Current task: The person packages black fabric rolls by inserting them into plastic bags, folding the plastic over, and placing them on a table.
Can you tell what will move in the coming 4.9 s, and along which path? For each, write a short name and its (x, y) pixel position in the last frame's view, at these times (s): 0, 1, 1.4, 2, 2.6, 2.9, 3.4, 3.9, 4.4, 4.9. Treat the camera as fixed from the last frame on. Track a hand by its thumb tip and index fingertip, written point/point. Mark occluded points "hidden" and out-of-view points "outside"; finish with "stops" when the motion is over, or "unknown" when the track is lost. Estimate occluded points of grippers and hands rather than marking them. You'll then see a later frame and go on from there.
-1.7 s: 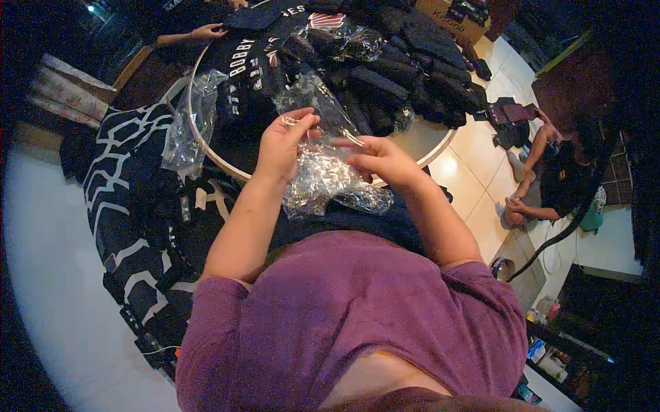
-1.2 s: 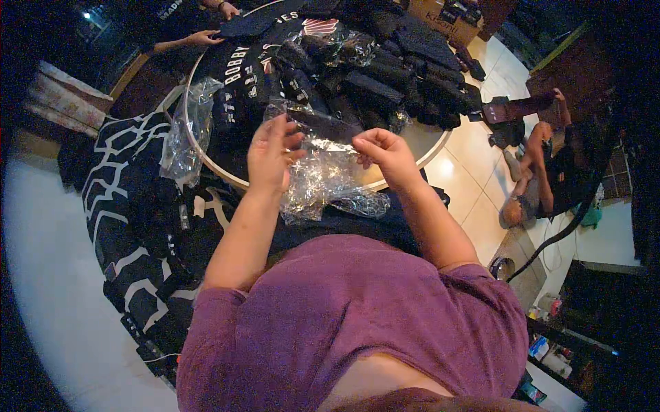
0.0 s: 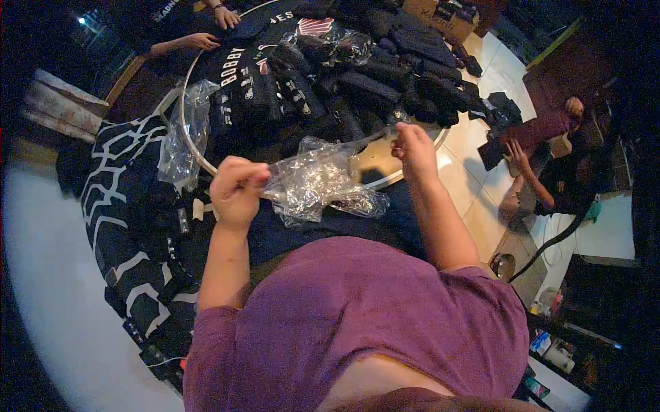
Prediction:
clear plastic bag: (328, 163) (320, 135) (341, 114) (333, 108) (333, 105) (340, 111) (349, 110) (354, 98) (370, 68) (372, 58)
black fabric roll: (371, 87) (371, 87) (371, 87) (376, 86) (416, 105) (434, 130) (409, 147) (415, 149) (399, 158) (389, 155)
left hand: (267, 171)/(264, 167) (242, 119)/(242, 117) (375, 181)/(375, 133) (345, 144)/(353, 128) (353, 128)/(355, 122) (362, 125)/(366, 117) (366, 125)/(374, 120) (373, 129)/(372, 112) (360, 128)/(354, 98) (357, 136)/(353, 106)
right hand: (400, 124)/(396, 128) (391, 136)/(388, 137) (381, 142)/(379, 132) (365, 91)/(373, 76) (432, 108)/(430, 92) (457, 138)/(456, 116) (436, 163)/(426, 138) (418, 169)/(435, 143) (382, 202)/(409, 170) (375, 197)/(404, 134)

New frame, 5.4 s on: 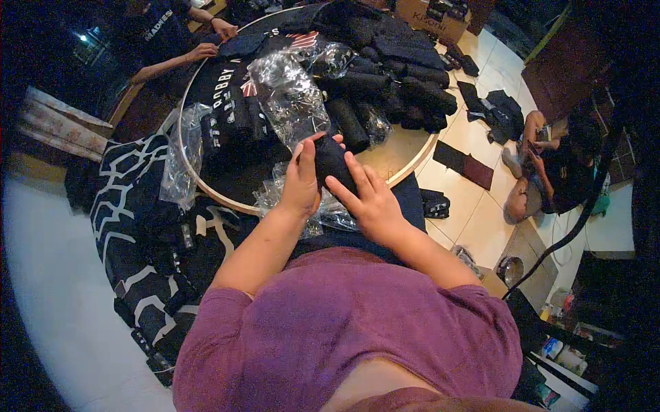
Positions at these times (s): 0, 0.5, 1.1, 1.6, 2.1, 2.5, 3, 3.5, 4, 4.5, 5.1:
clear plastic bag: (291, 98) (302, 114) (314, 120) (306, 122) (331, 137) (337, 146) (323, 146) (329, 151) (326, 154) (329, 152) (328, 141)
black fabric roll: (333, 167) (342, 174) (346, 174) (336, 175) (337, 215) (340, 218) (335, 217) stops
left hand: (299, 139)/(326, 132) (305, 149)/(336, 136) (296, 145)/(342, 142) (345, 167)/(337, 147) (346, 192)/(346, 178) (338, 186)/(349, 181) (326, 184)/(336, 178) (334, 193)/(341, 186) (337, 195)/(341, 185) (338, 196)/(342, 184) (333, 193)/(339, 181)
right hand: (352, 198)/(327, 180) (341, 203)/(360, 152) (345, 200)/(367, 138) (344, 193)/(360, 147) (355, 180)/(345, 167) (357, 189)/(348, 177) (338, 207)/(352, 185) (358, 187)/(352, 172) (363, 192)/(344, 181) (356, 184)/(356, 179) (358, 189)/(357, 184)

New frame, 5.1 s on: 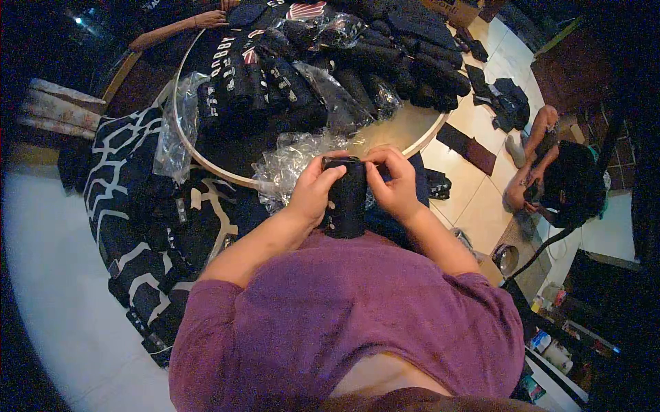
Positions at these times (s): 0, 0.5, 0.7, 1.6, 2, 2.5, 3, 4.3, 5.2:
clear plastic bag: (338, 111) (338, 118) (337, 120) (325, 107) (324, 110) (315, 119) (302, 121) (311, 131) (298, 129)
black fabric roll: (344, 198) (344, 197) (343, 199) (342, 199) (344, 199) (338, 198) (330, 199) (335, 206) (329, 203)
left hand: (342, 167)/(347, 155) (337, 165)/(342, 153) (338, 166)/(342, 155) (338, 167)/(337, 157) (333, 178)/(335, 164) (336, 164)/(333, 154) (327, 165)/(331, 158) (330, 184)/(339, 181) (310, 176)/(325, 174)
right hand: (369, 165)/(369, 159) (356, 167)/(359, 161) (353, 169)/(357, 165) (352, 171)/(356, 162) (346, 186)/(358, 165) (336, 192)/(349, 164) (331, 197)/(340, 174) (335, 206)/(346, 169) (336, 211)/(344, 181)

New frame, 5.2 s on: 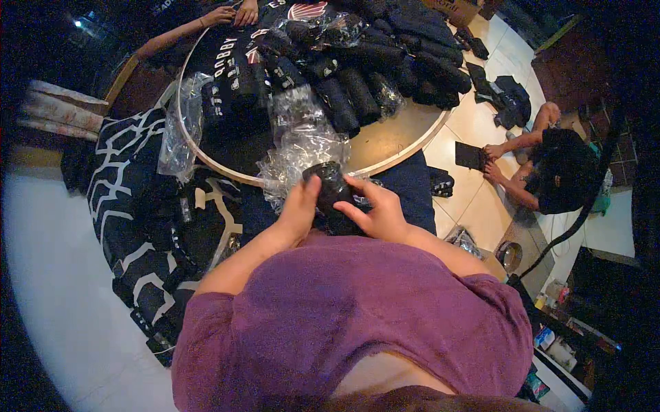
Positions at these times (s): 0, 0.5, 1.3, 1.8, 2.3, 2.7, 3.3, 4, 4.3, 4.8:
clear plastic bag: (303, 127) (303, 126) (294, 73) (291, 68) (297, 61) (331, 73) (316, 117) (319, 129) (321, 130) (314, 128)
black fabric roll: (334, 199) (336, 201) (324, 159) (324, 145) (319, 120) (332, 82) (316, 122) (322, 132) (324, 133) (314, 131)
left hand: (315, 173)/(329, 171) (334, 175)/(343, 174) (314, 124)/(333, 131) (302, 121)/(330, 116) (330, 113)/(339, 108) (366, 151)/(364, 124) (273, 110)/(294, 84) (262, 133)/(307, 95) (265, 129)/(311, 98) (265, 116)/(305, 105)
right hand: (341, 207)/(348, 178) (341, 205)/(348, 177) (351, 196)/(333, 185) (356, 186)/(341, 174) (364, 163)/(344, 128) (358, 140)/(340, 103) (364, 146)/(362, 122) (379, 145)/(369, 119) (383, 149)/(372, 120) (392, 130)/(382, 118)

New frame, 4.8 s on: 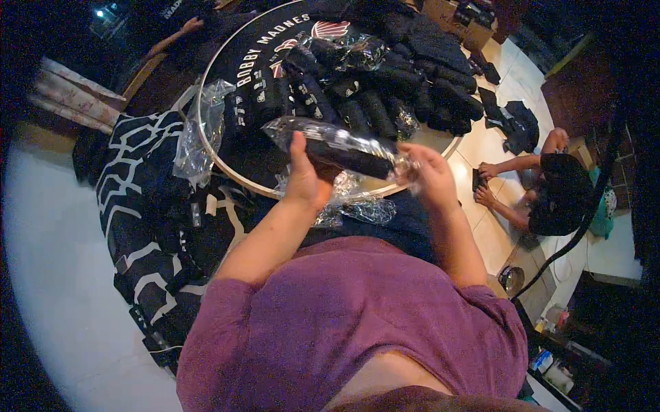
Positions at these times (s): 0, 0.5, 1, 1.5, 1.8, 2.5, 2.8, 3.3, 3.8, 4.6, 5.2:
clear plastic bag: (338, 147) (344, 136) (341, 142) (337, 153) (357, 180) (323, 235) (319, 224) (323, 247) (330, 229) (321, 166) (353, 55)
black fabric roll: (338, 150) (343, 137) (335, 146) (337, 154) (354, 182) (332, 216) (318, 227) (329, 240) (331, 230) (323, 170) (355, 56)
left hand: (295, 132)/(331, 125) (268, 136)/(306, 124) (279, 139)/(321, 136) (274, 147)/(320, 137) (292, 168)/(273, 119) (353, 223)/(343, 169) (343, 224)/(336, 176) (344, 218)/(343, 189) (354, 241)/(326, 181) (308, 159)/(316, 151) (317, 210)/(297, 182)
right hand: (410, 155)/(401, 143) (387, 156)/(394, 136) (440, 142)/(447, 142) (361, 173)/(388, 115) (358, 171)/(368, 127) (375, 151)/(378, 151) (421, 139)/(421, 106) (348, 190)/(349, 179) (346, 176)/(346, 168) (329, 197)/(340, 152) (385, 44)/(403, 51)

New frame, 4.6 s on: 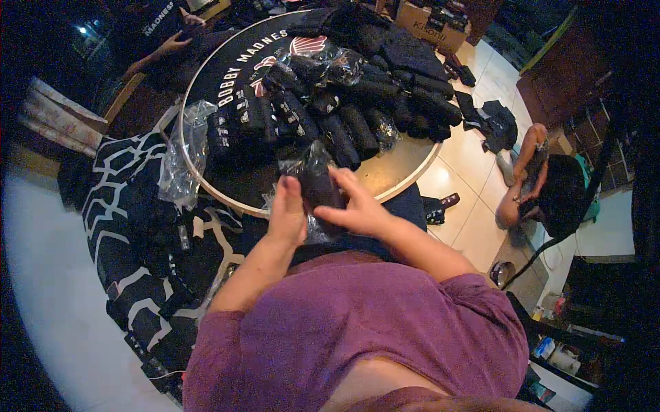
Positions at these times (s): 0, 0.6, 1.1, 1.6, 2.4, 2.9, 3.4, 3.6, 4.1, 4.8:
clear plastic bag: (315, 185) (340, 71) (360, 74) stops
black fabric roll: (317, 190) (341, 73) (360, 75) stops
clear plastic bag: hidden hidden (319, 195) (331, 192) (302, 196) (306, 183) (310, 188) (318, 195) (317, 192) (309, 194)
left hand: (296, 178)/(303, 169) (306, 227)/(285, 200) (301, 203)/(280, 181) (315, 218)/(311, 190) (296, 207)/(266, 181) (265, 163)/(261, 156) (263, 171)/(264, 171) (274, 177)/(276, 179) (257, 185)/(253, 185) (253, 191)/(249, 193)
right hand: (319, 213)/(327, 168) (363, 58)/(381, 63) (359, 208)/(367, 198) (383, 186)/(385, 181) (325, 188)/(333, 187) (342, 198)/(340, 187) (352, 182)/(347, 170) (355, 187)/(349, 179) (402, 167)/(386, 154) (371, 180)/(370, 154)

